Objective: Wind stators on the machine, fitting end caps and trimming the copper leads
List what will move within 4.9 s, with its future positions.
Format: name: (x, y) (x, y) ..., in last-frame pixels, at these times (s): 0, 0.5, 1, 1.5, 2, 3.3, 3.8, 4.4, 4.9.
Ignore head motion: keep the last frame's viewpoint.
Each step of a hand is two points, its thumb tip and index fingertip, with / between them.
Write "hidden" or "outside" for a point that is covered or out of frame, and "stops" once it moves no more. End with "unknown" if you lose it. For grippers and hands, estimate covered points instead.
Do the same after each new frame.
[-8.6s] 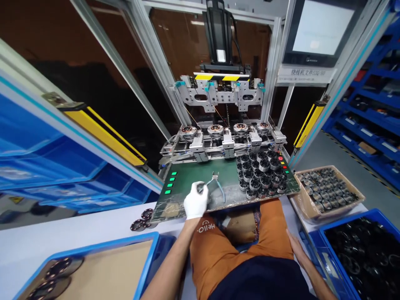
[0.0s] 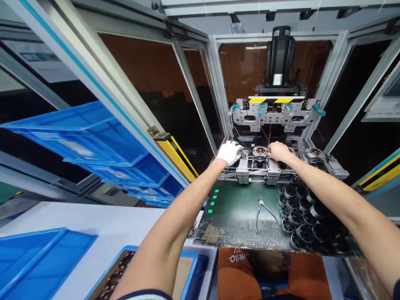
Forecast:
copper-wound stator: (235, 148) (233, 151) (237, 147) (232, 204) stops
copper-wound stator: (260, 151) (259, 152) (252, 152) (241, 202) stops
copper-wound stator: (288, 151) (288, 151) (288, 151) (288, 151) (286, 152) hidden (251, 202) (238, 210) (228, 215)
copper-wound stator: (315, 152) (315, 152) (315, 152) (315, 152) (315, 152) (316, 148) (274, 247) (241, 215) (241, 215)
left hand: (241, 156)/(241, 150) (234, 156)/(234, 147) (243, 153)/(234, 143) (232, 210)/(230, 202) (287, 157)/(285, 149) unknown
right hand: (266, 155)/(269, 150) (256, 161)/(258, 158) (251, 168)/(257, 165) (246, 207)/(246, 199) (318, 155)/(320, 152) (312, 148)/(316, 148) (284, 262)/(287, 261) (279, 271)/(268, 259) (327, 212)/(331, 212)

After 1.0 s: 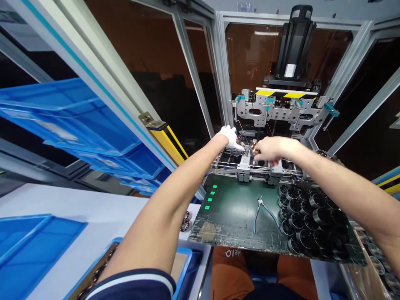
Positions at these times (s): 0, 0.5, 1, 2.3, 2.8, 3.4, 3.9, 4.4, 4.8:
copper-wound stator: (238, 142) (229, 201) stops
copper-wound stator: (255, 149) (239, 200) stops
copper-wound stator: (293, 151) (293, 151) (290, 151) hidden (250, 202) (235, 208) (224, 213) stops
copper-wound stator: (321, 154) (321, 154) (321, 154) (323, 150) (273, 251) (239, 214) stops
unwound stator with black end caps: hidden hidden hidden hidden hidden hidden (308, 206) (340, 249) (310, 273)
unwound stator with black end caps: hidden hidden hidden hidden hidden hidden (337, 222) (375, 254) (348, 270)
left hand: (245, 149)/(236, 137) (229, 207)/(228, 199) (291, 157)/(290, 149) unknown
right hand: (254, 166)/(259, 163) (245, 206)/(245, 197) (323, 158)/(325, 154) (319, 150)/(323, 150) (284, 270)/(286, 267) (278, 278)/(266, 264) (329, 217)/(332, 218) (371, 282)/(373, 240) outside/(334, 232)

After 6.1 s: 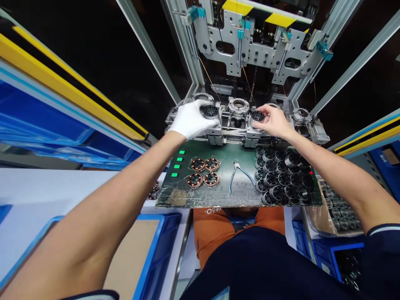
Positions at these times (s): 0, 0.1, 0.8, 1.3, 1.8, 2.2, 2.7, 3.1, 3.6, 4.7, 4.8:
unwound stator with black end caps: (209, 112) (208, 110) (205, 101) (201, 91) (197, 90) (199, 90) (201, 91) (208, 104) (204, 99) stops
unwound stator with black end caps: (258, 117) (258, 114) (260, 116) (248, 100) (241, 99) (240, 98) (241, 100) (239, 108) (242, 104) stops
left hand: (216, 118)/(211, 103) (217, 120)/(212, 105) (214, 113)/(208, 91) (211, 102)/(206, 85) (204, 103)/(200, 87) (198, 102)/(202, 88) (200, 99)/(203, 88) (209, 119)/(208, 90) (281, 160)/(283, 130) (262, 130)/(257, 115) (260, 122)/(255, 105)
right hand: (254, 124)/(255, 113) (252, 125)/(255, 113) (254, 125)/(256, 107) (243, 109)/(246, 95) (240, 111)/(236, 96) (240, 110)/(237, 96) (237, 113)/(236, 99) (231, 123)/(232, 101) (301, 161)/(297, 133) (284, 134)/(288, 121) (287, 132)/(291, 118)

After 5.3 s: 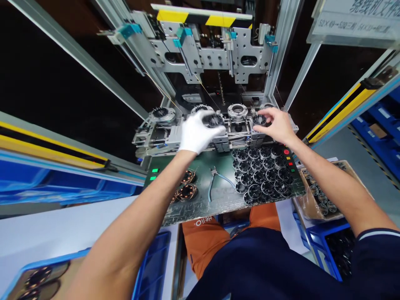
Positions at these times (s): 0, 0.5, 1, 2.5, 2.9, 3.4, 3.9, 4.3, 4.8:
unwound stator with black end caps: (213, 121) (223, 134) (247, 189) (234, 93) (236, 101) (236, 109) stops
unwound stator with black end caps: (262, 121) (260, 126) (293, 189) (275, 97) (271, 101) (268, 110) stops
left hand: (223, 126)/(213, 111) (233, 142)/(220, 119) (260, 196)/(240, 152) (239, 106)/(231, 88) (238, 113)/(237, 100) (241, 126)/(241, 105) (161, 127)/(165, 105) (196, 120)/(198, 99) (165, 210)/(153, 200)
right hand: (254, 127)/(257, 114) (255, 134)/(260, 115) (278, 199)/(281, 164) (271, 109)/(268, 93) (269, 112)/(263, 103) (260, 119)/(259, 108) (263, 129)/(260, 111) (233, 115)/(233, 104) (300, 165)/(301, 160)

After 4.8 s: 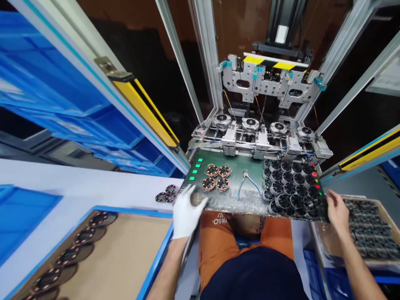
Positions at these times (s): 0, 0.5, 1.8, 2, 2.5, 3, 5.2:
copper-wound stator: (209, 183) (175, 201) (242, 268) (259, 273) (254, 256) (246, 249) (266, 275)
left hand: (202, 195)/(195, 184) (205, 196)/(207, 181) (271, 279)/(254, 262) (272, 282)/(261, 257) (265, 270)/(264, 253) (265, 257)/(256, 248) outside/(252, 299)
right hand: (330, 189)/(329, 186) (317, 198)/(319, 194) outside (270, 282)/(279, 295) (278, 288)/outside outside (272, 278)/(284, 295)

